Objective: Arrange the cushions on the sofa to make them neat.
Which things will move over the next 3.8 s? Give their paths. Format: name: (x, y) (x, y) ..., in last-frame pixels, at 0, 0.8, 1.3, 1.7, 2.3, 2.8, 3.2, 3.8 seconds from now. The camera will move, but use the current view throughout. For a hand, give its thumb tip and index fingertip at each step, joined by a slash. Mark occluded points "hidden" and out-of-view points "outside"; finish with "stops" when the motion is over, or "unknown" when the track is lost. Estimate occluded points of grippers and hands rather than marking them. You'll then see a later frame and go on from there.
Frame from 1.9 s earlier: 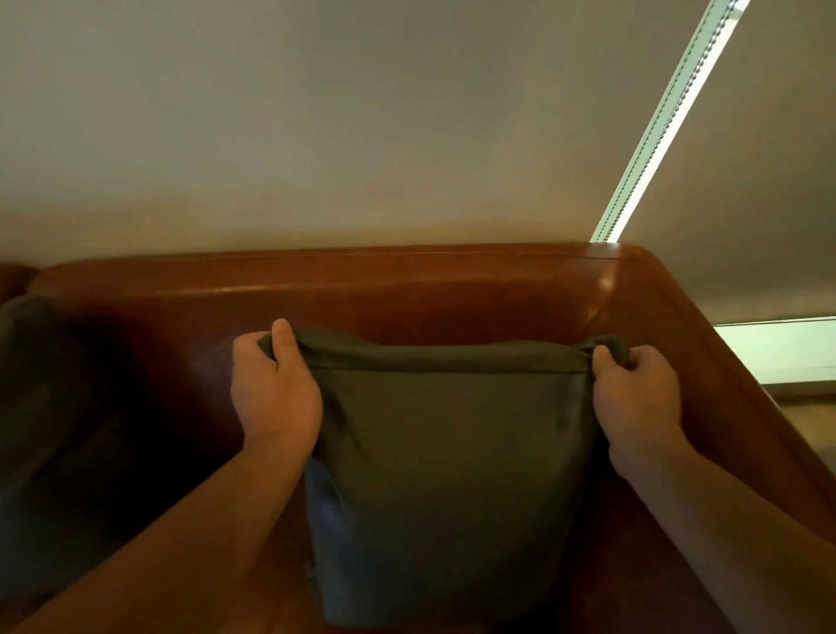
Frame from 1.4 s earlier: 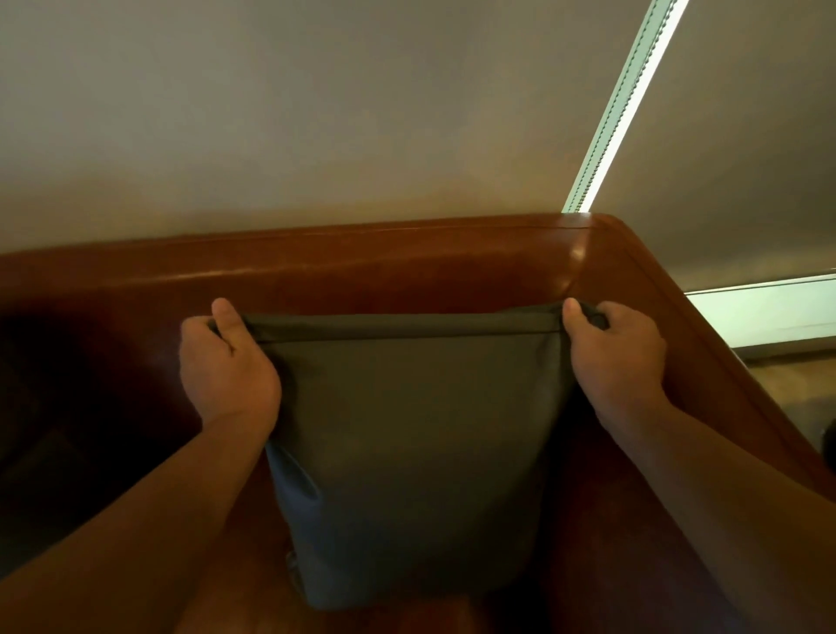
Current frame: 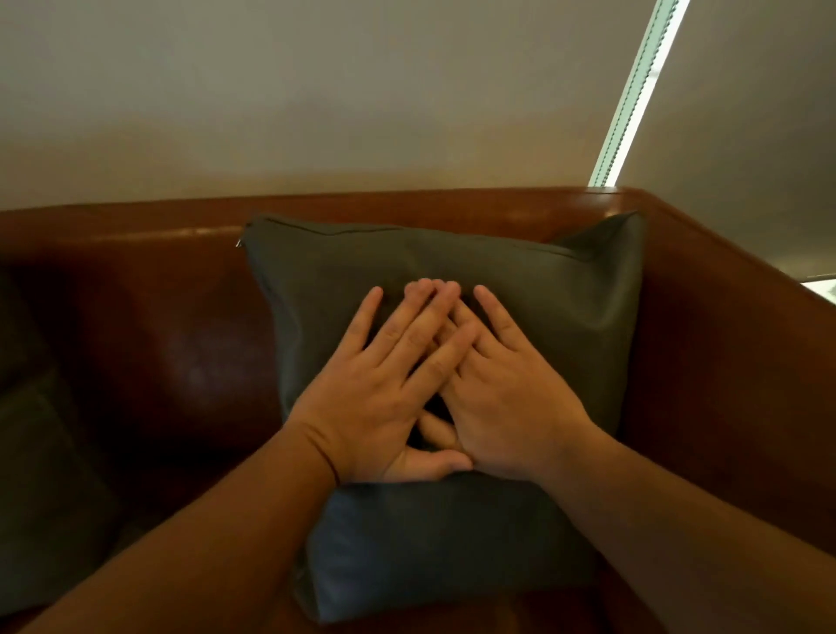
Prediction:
dark grey-green square cushion: (451, 412) (446, 406) (438, 436) (445, 419) (442, 439) (450, 394) (458, 415) (458, 415)
left hand: (470, 446)/(466, 317) (336, 389)/(321, 280) outside/(502, 551) (418, 541)/(440, 446) (309, 565)/(274, 460) (400, 611)/(427, 616) outside/(339, 614) (268, 476)/(308, 509)
right hand: (412, 403)/(405, 311) (559, 313)/(600, 260) (437, 603)/(443, 489) (430, 493)/(438, 405) (621, 575)/(640, 492) (469, 608)/(461, 617) (579, 598)/(565, 606) (628, 463)/(611, 506)

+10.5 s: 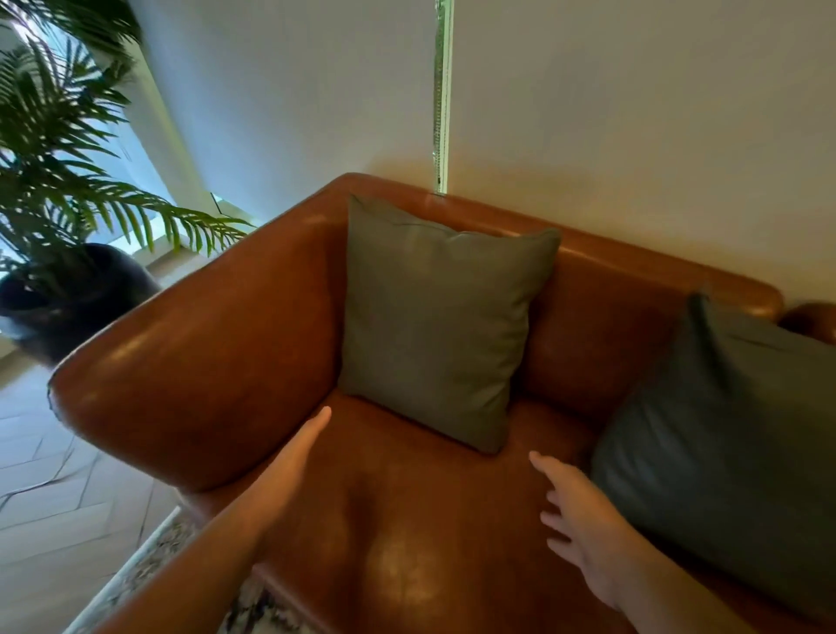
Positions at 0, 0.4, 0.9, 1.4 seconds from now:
dark grey-green square cushion: (438, 327) (438, 327) (438, 327) (439, 310)
left hand: (328, 406)/(327, 416) (310, 344)/(306, 370) (332, 311)/(334, 337) (358, 311)/(381, 317)
right hand: (526, 453)/(553, 465) (482, 398)/(507, 424) (516, 355)/(516, 385) (494, 343)/(495, 369)

